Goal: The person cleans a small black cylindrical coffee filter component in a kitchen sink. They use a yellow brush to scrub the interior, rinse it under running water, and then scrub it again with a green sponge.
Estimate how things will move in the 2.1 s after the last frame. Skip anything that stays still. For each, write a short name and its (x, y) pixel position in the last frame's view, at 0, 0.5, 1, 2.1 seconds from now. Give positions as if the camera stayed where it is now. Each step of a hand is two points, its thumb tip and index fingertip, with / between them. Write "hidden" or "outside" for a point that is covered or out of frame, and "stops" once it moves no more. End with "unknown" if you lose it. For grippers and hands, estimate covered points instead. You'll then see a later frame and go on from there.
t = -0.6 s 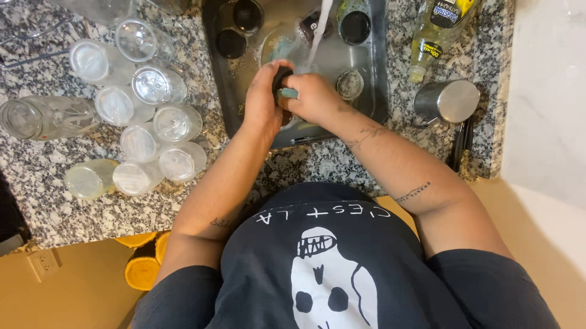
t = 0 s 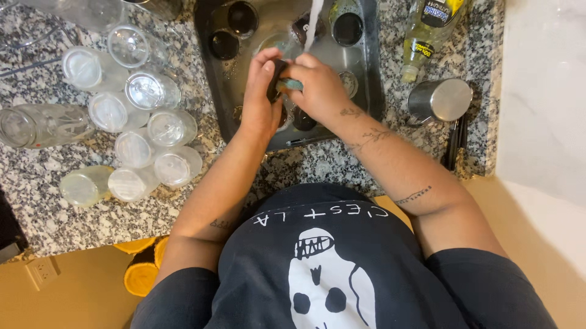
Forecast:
green sponge: (292, 84) (289, 87) (292, 99) (290, 97)
left hand: (272, 65)/(276, 54) (265, 56)/(289, 56) (265, 63)/(288, 61) (256, 56)/(282, 60)
right hand: (283, 92)/(276, 76) (302, 85)/(288, 74) (279, 101)/(274, 90) (276, 101)/(282, 98)

